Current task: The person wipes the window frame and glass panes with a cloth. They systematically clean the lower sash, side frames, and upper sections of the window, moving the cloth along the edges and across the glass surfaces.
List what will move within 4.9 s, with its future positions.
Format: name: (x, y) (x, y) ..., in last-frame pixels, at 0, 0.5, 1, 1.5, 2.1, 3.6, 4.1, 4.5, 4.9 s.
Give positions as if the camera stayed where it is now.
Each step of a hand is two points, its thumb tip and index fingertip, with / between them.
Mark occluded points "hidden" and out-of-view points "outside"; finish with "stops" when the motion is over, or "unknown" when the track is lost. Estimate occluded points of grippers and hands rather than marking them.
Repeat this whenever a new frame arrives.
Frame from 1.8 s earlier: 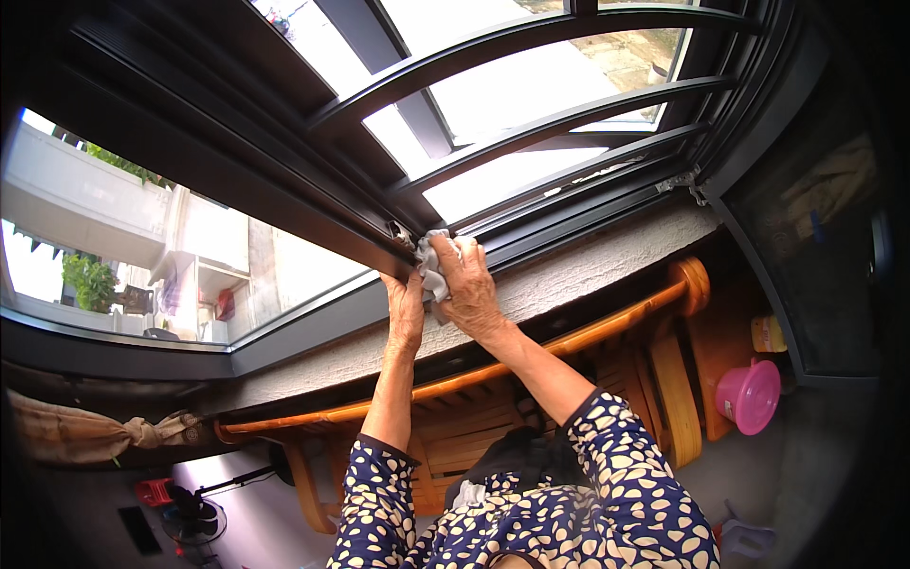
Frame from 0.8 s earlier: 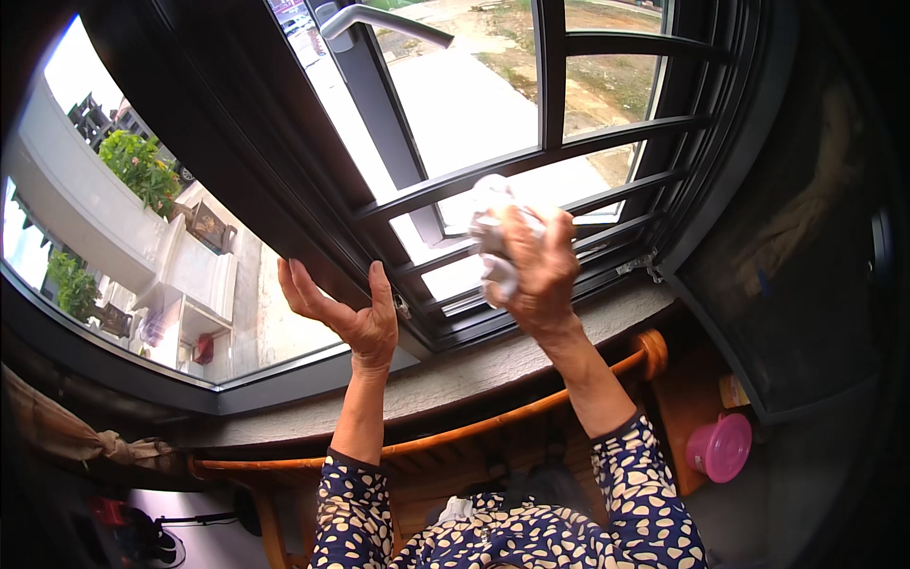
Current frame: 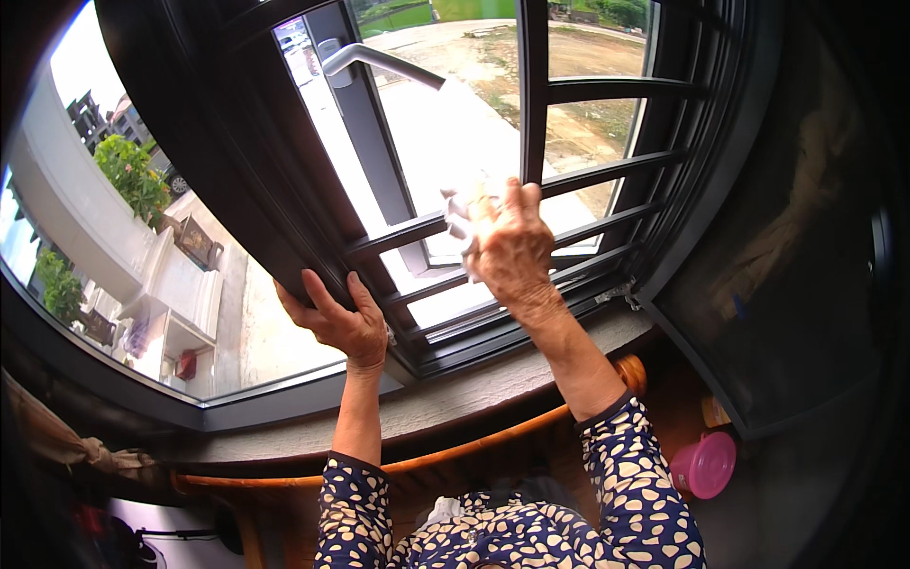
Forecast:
light grey cleaning cloth: (466, 225) (474, 229) (390, 255) (376, 269) (412, 299) (571, 249) (589, 235) (630, 221) (584, 240)
left hand: (352, 276)/(304, 271) (352, 279)/(308, 273) (362, 287)/(312, 271) (396, 324)/(312, 274) (355, 283)/(303, 276) (328, 284)/(280, 282) (515, 267)/(504, 240) (516, 268)/(492, 267) (517, 269)/(494, 269)
right hand: (465, 224)/(474, 189) (465, 229)/(479, 201) (393, 269)/(375, 240) (369, 292)/(354, 269) (417, 305)/(407, 285) (574, 253)/(568, 225) (589, 242)/(589, 216) (633, 223)/(635, 196) (570, 245)/(580, 219)

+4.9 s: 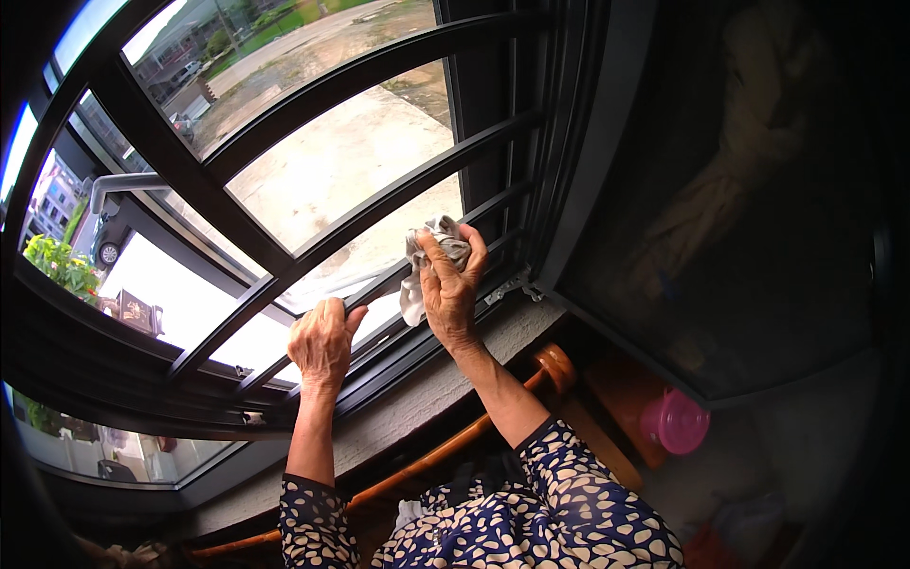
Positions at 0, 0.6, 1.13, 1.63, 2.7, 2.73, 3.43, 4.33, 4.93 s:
light grey cleaning cloth: (432, 259) (489, 218) (428, 259) (486, 217) (484, 279) (499, 267) (491, 255) (496, 254) (409, 307)
left hand: (365, 312)/(337, 321) (369, 307)/(338, 321) (365, 307)/(338, 318) (368, 305)/(343, 317) (348, 366)/(321, 302) (349, 366)/(321, 303) (351, 366)/(321, 307) (352, 369)/(322, 313) (313, 432)/(285, 417)
right hand: (419, 267)/(418, 238) (489, 191)/(496, 194) (426, 232)/(440, 225) (484, 187)/(491, 189) (475, 257)/(504, 251) (484, 247)/(511, 245) (471, 248)/(508, 250) (476, 245)/(506, 247) (393, 305)/(424, 299)

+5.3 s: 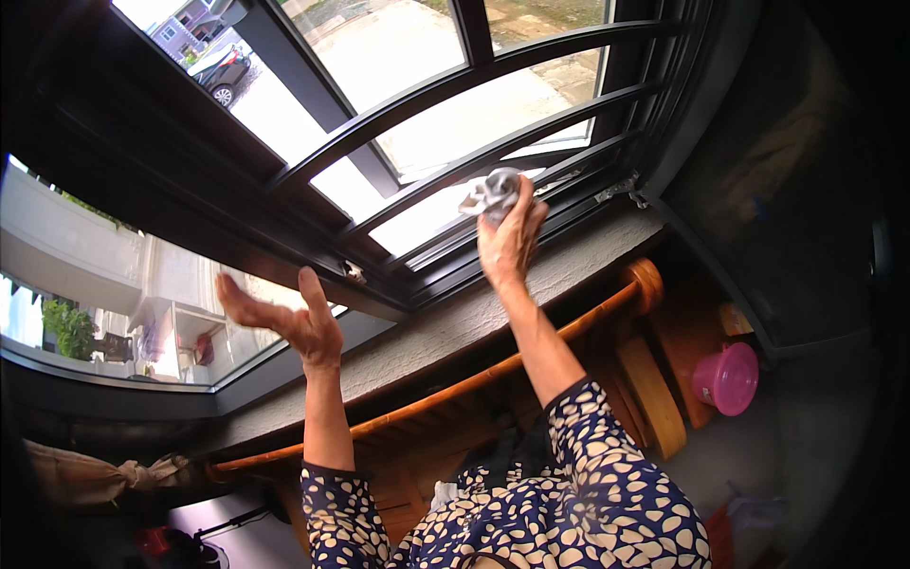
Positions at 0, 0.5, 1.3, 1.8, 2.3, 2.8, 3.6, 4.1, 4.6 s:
light grey cleaning cloth: (493, 195) (404, 249) (301, 179) (359, 156) (352, 159) (198, 97) (190, 141) (143, 104) (190, 136)
left hand: (304, 273)/(227, 278) (304, 255)/(229, 260) (287, 222)/(235, 216) (300, 238)/(249, 220) (305, 220)/(257, 210) (317, 247)/(251, 225) (309, 255)/(240, 234) (251, 256)/(199, 248) (251, 242)/(206, 233)
right hand: (473, 220)/(516, 180) (400, 267)/(421, 229) (325, 196)/(313, 145) (382, 172)/(364, 119) (369, 165)/(375, 137) (217, 119)/(179, 46) (222, 167)/(178, 94) (169, 157)/(103, 103) (224, 168)/(157, 115)

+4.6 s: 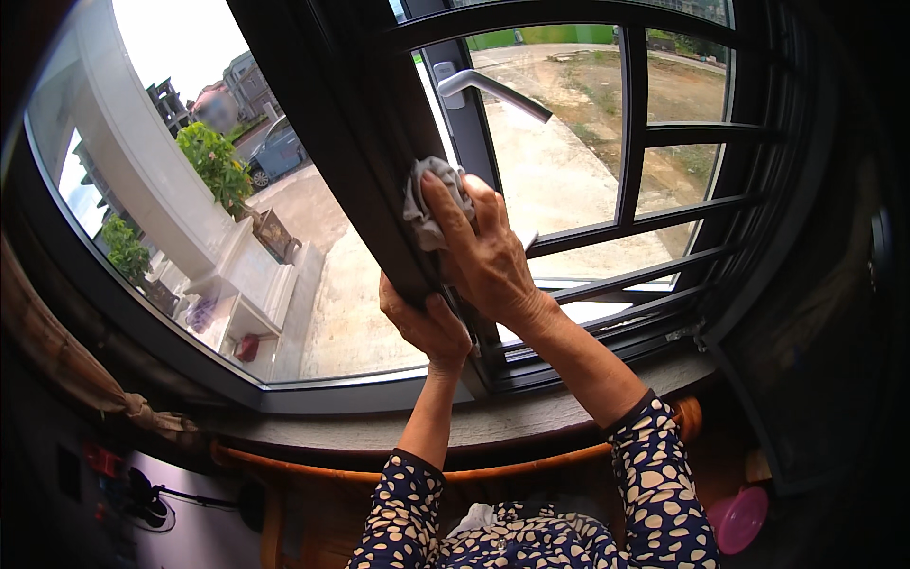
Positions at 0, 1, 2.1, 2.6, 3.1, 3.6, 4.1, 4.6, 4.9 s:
light grey cleaning cloth: (434, 202) (418, 211) (468, 294) (476, 310) (470, 315) (501, 318) (466, 277) (515, 305) (492, 312)
left hand: (434, 295)/(389, 270) (427, 289)/(391, 269) (411, 290)/(386, 266) (414, 294)/(387, 267) (417, 294)/(388, 266) stops
right hand: (440, 235)/(427, 177) (419, 248)/(390, 218) (462, 329)/(454, 292) (465, 343)/(458, 303) (460, 359)/(461, 301) (510, 310)/(519, 272) (463, 318)/(472, 280) (503, 327)/(514, 290) (501, 330)/(483, 309)

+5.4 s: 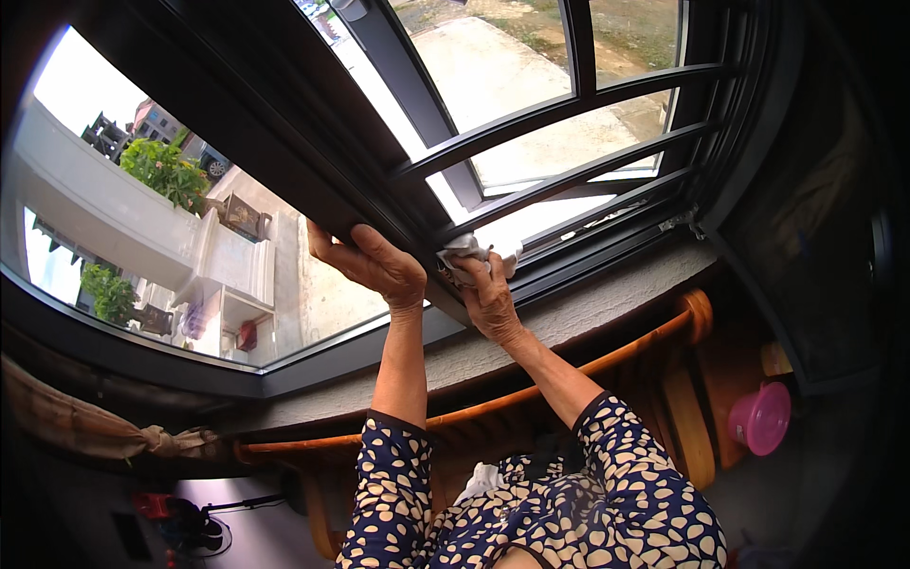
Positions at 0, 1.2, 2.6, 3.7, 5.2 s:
light grey cleaning cloth: (469, 260) (493, 301) (443, 266) (427, 153) (679, 197)
left hand: (354, 231)/(317, 210) (356, 229)/(316, 208) (357, 229)/(318, 210) (364, 229)/(321, 211) (610, 215)/(604, 196)
right hand: (469, 282)/(458, 254) (492, 318)/(485, 287) (443, 304)/(433, 277) (434, 192)/(411, 170) (710, 161)/(699, 128)

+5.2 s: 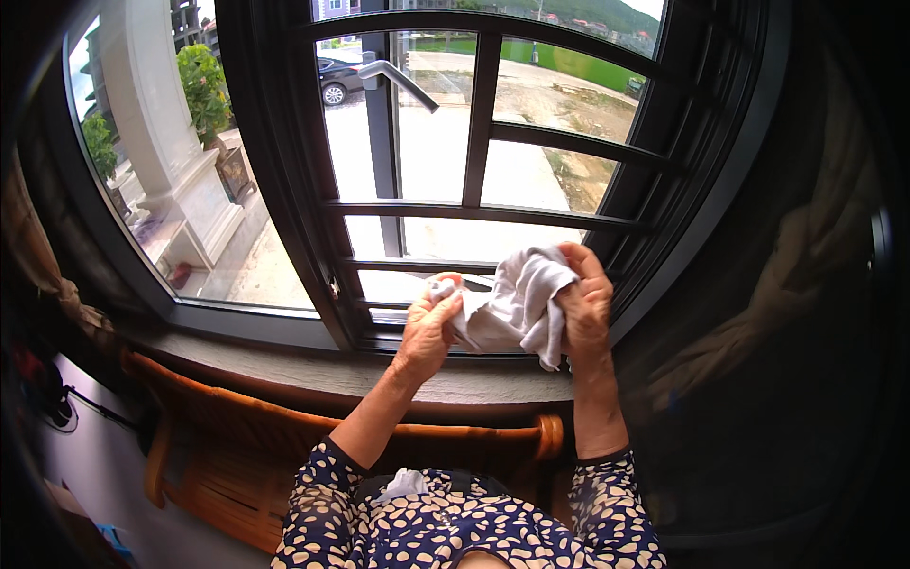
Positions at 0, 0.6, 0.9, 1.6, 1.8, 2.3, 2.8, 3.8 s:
light grey cleaning cloth: (515, 302) (567, 157) (511, 132) (640, 165) (578, 149) (579, 146) (623, 157) (613, 225)
left hand: (457, 295)/(462, 282) (469, 246)/(461, 222) (460, 217)/(447, 184) (472, 229)/(450, 211) (473, 227)/(452, 210) (474, 226)/(452, 206) (475, 229)/(454, 207) (461, 229)/(453, 203)
right hand: (547, 280)/(551, 254) (566, 181)/(591, 129) (529, 159)/(522, 110) (645, 184)/(648, 154) (585, 174)/(584, 135) (580, 166)/(592, 130) (620, 173)/(630, 143) (610, 241)/(623, 218)

